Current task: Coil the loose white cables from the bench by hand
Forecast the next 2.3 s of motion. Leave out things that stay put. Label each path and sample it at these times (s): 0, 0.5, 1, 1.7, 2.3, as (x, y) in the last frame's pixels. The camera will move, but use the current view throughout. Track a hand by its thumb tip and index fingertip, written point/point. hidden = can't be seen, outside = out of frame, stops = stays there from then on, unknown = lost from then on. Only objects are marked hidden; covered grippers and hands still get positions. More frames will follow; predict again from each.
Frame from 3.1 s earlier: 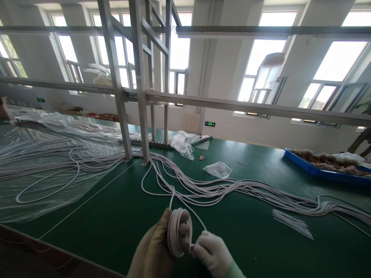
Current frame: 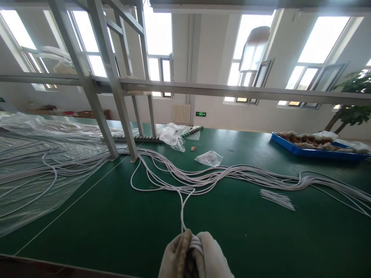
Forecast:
white cable: (195, 249) (196, 247) (200, 249) (204, 249) (202, 253)
right hand: (189, 244)/(191, 247) (195, 242)/(195, 247) (199, 243)/(199, 248) (200, 245)/(199, 245) (204, 250)/(203, 232)

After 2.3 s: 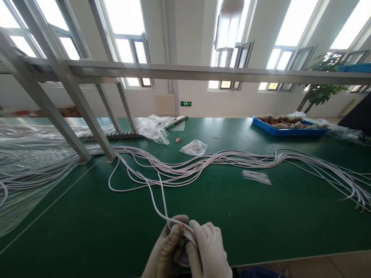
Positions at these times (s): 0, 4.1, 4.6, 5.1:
white twist tie: hidden (257, 172) (237, 174) (196, 229)
right hand: (190, 239)/(189, 221) (255, 172)/(257, 172) (242, 181)/(238, 181) (202, 230)/(197, 234)

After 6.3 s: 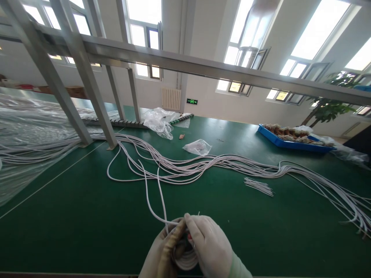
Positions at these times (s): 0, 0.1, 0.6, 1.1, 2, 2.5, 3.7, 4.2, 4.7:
white twist tie: (195, 219) (195, 219) (194, 220) (189, 225) (191, 224) (192, 228) (191, 228) (190, 235) (190, 235)
left hand: (182, 223)/(185, 220) (181, 222)/(184, 220) (181, 220)/(185, 220) (188, 230)/(186, 221) (183, 235)/(182, 221) (188, 235)/(190, 224) unknown
right hand: (191, 234)/(184, 211) (192, 236)/(184, 214) (194, 222)/(186, 217) (190, 218)/(183, 216) (192, 234)/(190, 235) (194, 231)/(192, 228) (197, 219)/(192, 225) (187, 235)/(194, 237) (196, 236)/(195, 245)

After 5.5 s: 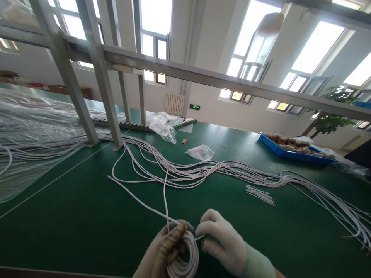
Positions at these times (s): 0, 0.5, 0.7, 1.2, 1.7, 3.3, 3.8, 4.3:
white cable: (184, 252) (183, 249) (183, 250) (185, 252) (182, 249) (182, 244) (184, 235) (189, 243)
white twist tie: (197, 238) (196, 236) (197, 236) (195, 235) (195, 235) (193, 229) hidden hidden
left hand: (181, 222)/(189, 228) (193, 227)/(192, 233) (191, 225)/(190, 230) (187, 222)/(191, 229) (184, 224)/(189, 226) (185, 223)/(187, 218) (182, 220)/(189, 223) (192, 227)/(193, 226)
right hand: (203, 238)/(198, 237) (196, 236)/(202, 248) (200, 230)/(200, 243) (197, 241)/(198, 246) (203, 230)/(199, 233) (196, 235)/(190, 231) unknown

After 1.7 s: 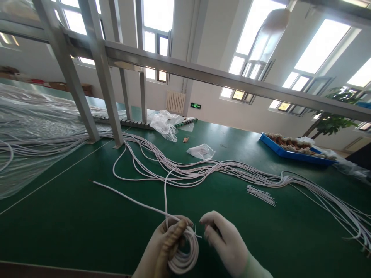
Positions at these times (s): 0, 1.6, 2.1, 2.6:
white cable: (183, 248) (183, 242) (185, 234) (190, 241)
left hand: (186, 223)/(190, 224) (186, 222)/(188, 216) (183, 219)/(190, 222) (194, 226)/(194, 224)
right hand: (204, 229)/(200, 231) (197, 233)/(190, 230) unknown

